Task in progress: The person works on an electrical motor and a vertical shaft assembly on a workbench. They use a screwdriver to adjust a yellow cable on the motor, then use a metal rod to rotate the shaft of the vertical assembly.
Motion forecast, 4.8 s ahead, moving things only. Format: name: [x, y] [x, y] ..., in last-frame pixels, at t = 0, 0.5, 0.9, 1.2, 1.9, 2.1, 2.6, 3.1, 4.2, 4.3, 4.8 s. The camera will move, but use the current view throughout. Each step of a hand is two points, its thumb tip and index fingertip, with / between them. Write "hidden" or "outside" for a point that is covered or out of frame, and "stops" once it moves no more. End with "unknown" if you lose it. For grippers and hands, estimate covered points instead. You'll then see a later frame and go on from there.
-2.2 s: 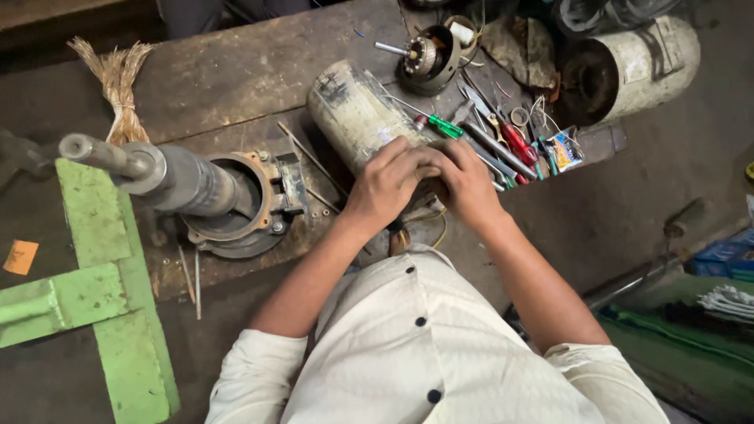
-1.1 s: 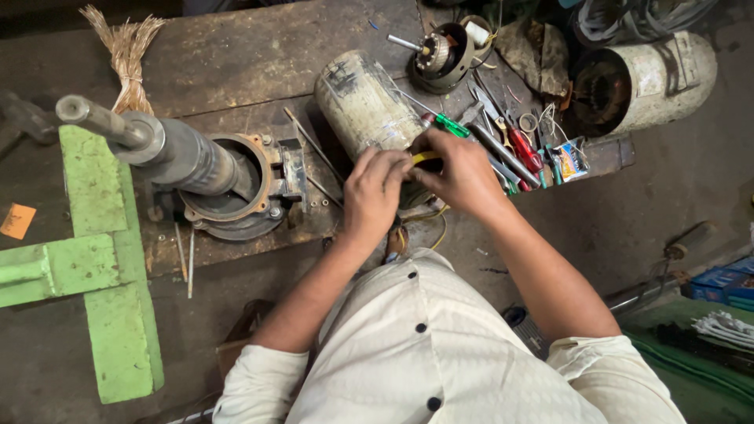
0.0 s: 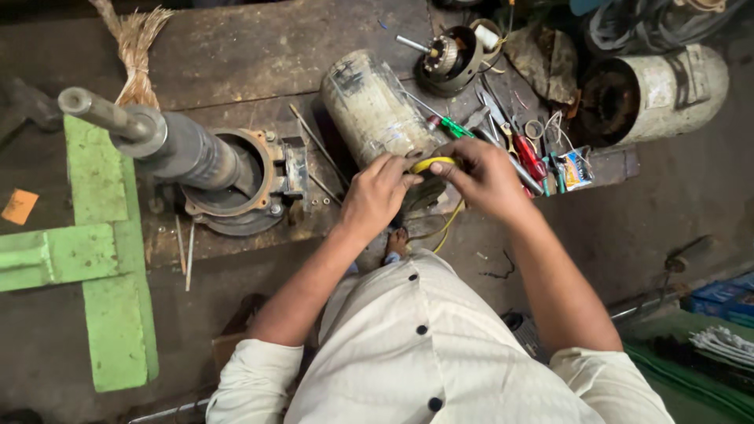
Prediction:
yellow cable: [436, 160] [430, 168] [415, 169] [428, 181] [420, 176] [417, 182] [439, 180] [439, 196] [406, 180] [412, 179] [453, 203]
left hand: [409, 181]/[408, 168] [411, 187]/[394, 170] [403, 183]/[394, 176] [408, 190]/[396, 182] [412, 184]/[394, 184] [408, 187]/[394, 182] [418, 189]/[398, 185] [409, 194]/[404, 185] [396, 190]/[387, 180] [398, 187]/[386, 180] [449, 191]/[432, 186]
right hand: [433, 170]/[439, 155] [428, 178]/[426, 163] [424, 181]/[423, 164] [432, 186]/[433, 171] [434, 187]/[429, 168] [433, 191]/[429, 173] [450, 197]/[458, 177] [467, 205]/[473, 197] [425, 188]/[434, 181] [431, 191]/[443, 187] [471, 216]/[457, 214]

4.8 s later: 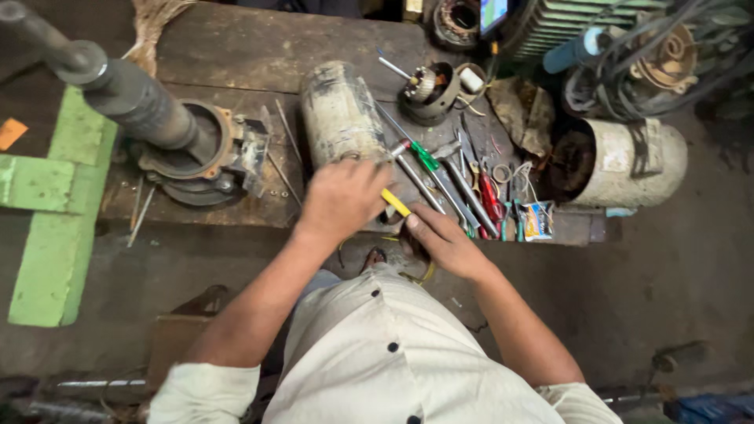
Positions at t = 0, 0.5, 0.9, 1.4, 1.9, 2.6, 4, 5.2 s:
yellow cable: [396, 203] [455, 259] [424, 209] [461, 220] [450, 33] [501, 82] [460, 127] [385, 147]
left hand: [392, 188]/[377, 179] [406, 192]/[386, 188] [497, 292]/[480, 260] [388, 174]/[359, 144] [484, 252]/[484, 232] [487, 241]/[491, 230] [175, 247]/[175, 236] [253, 237]/[259, 219]
right hand: [409, 220]/[401, 218] [490, 310]/[494, 315] [511, 300]/[516, 298] [518, 303]/[526, 299] [478, 285]/[478, 279] [492, 262]/[497, 260] [401, 242]/[405, 247] [259, 235]/[254, 219]

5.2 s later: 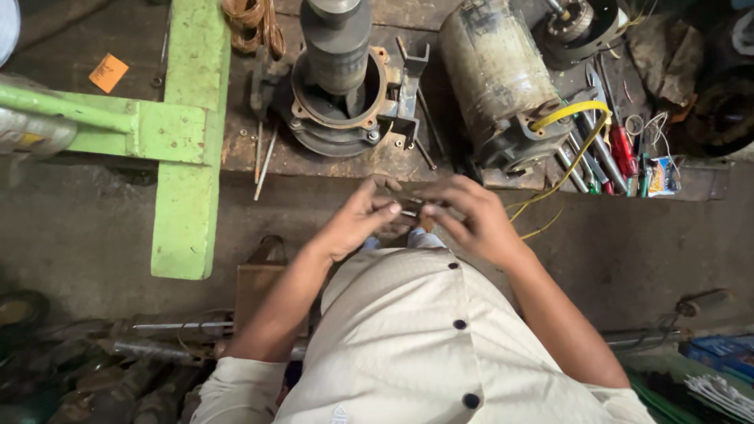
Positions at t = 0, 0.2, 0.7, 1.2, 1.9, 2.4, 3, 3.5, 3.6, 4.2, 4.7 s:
yellow cable: [603, 115] [603, 115] [603, 115] [603, 115] [621, 137] [616, 123] [607, 129] [612, 129] [612, 130] [606, 133] [602, 130]
left hand: [395, 209]/[397, 188] [401, 210]/[395, 186] [395, 211]/[395, 195] [433, 210]/[434, 192] [433, 208]/[430, 206] [507, 148]/[502, 141] [527, 139]/[534, 128] [517, 138]/[537, 129] [523, 139]/[537, 126] [530, 139]/[534, 125] [530, 138]/[527, 122]
right hand: [432, 213]/[425, 195] [405, 220]/[394, 202] [410, 215]/[404, 201] [484, 223]/[474, 204] [563, 174]/[570, 161] [553, 160]/[561, 148] [545, 160]/[559, 151] stops

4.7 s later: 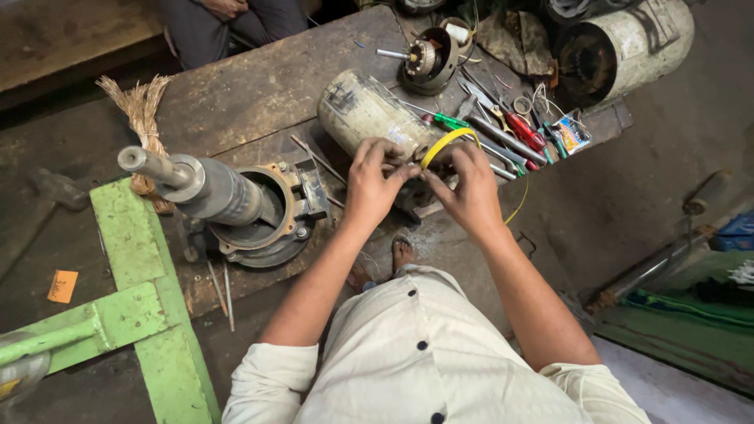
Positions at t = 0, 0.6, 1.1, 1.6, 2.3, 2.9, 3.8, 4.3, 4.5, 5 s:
long metal tie rod: [336, 203] [336, 203] [336, 203] [336, 203] [336, 203] [339, 210] [344, 221] [355, 239] [299, 240] [300, 196]
left hand: [410, 169]/[400, 158] [412, 167]/[403, 157] [415, 168]/[401, 160] [416, 167]/[406, 160] [414, 170]/[407, 166] [390, 216]/[384, 207] [272, 306]/[270, 300] [241, 290]/[237, 283] [253, 283]/[251, 275] [218, 307]/[215, 302]
right hand: [427, 179]/[442, 170] [430, 180]/[441, 171] [430, 179]/[443, 171] [432, 180]/[441, 168] [442, 184]/[451, 172] [448, 209]/[452, 198] [351, 233]/[360, 216] [380, 218]/[383, 213] [340, 207]/[344, 198] [344, 146]/[349, 124]

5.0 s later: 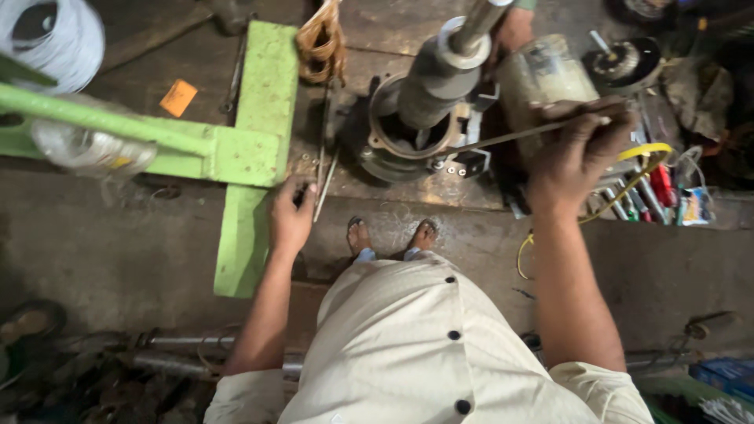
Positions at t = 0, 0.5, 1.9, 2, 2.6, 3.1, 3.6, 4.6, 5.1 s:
long metal tie rod: [518, 134] [521, 126] [478, 137] [479, 140] [489, 145] [489, 140] [495, 151] [499, 172] [512, 155]
left hand: [314, 187]/[310, 181] [306, 174]/[307, 158] [426, 175]/[412, 172] [425, 175]/[414, 175] [424, 176]/[417, 176] [429, 178]/[420, 173] [434, 177]/[422, 171] [434, 179]/[425, 177] [368, 197]/[355, 185]
right hand: [594, 114]/[610, 97] [594, 102]/[594, 94] [458, 130]/[472, 116] [457, 132]/[468, 119] [460, 147]/[463, 128] [459, 148]/[487, 129] [470, 152]/[480, 117] [471, 162]/[479, 139] [520, 190]/[536, 180]

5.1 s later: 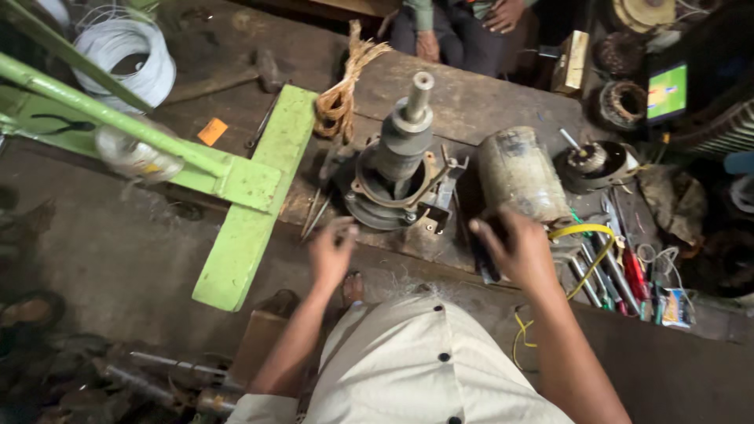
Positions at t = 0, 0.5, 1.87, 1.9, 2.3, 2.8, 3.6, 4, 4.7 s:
long metal tie rod: [317, 217] [320, 221] [352, 150] [354, 151] [353, 176] [347, 148] [346, 134] [341, 131] [356, 133]
left hand: [352, 228]/[342, 216] [317, 238]/[302, 223] [314, 187]/[320, 174] [309, 189]/[314, 178] [311, 209]/[316, 191] [358, 199]/[355, 187] [370, 196]/[362, 180] [371, 194]/[361, 184] [374, 194]/[362, 188]
right hand: [472, 224]/[487, 217] [426, 265]/[434, 256] [378, 164]/[389, 151] [379, 164]/[391, 152] [384, 192]/[380, 176] [384, 167]/[390, 152] [375, 158]/[382, 144] [368, 154]/[379, 146] [366, 155]/[385, 149]

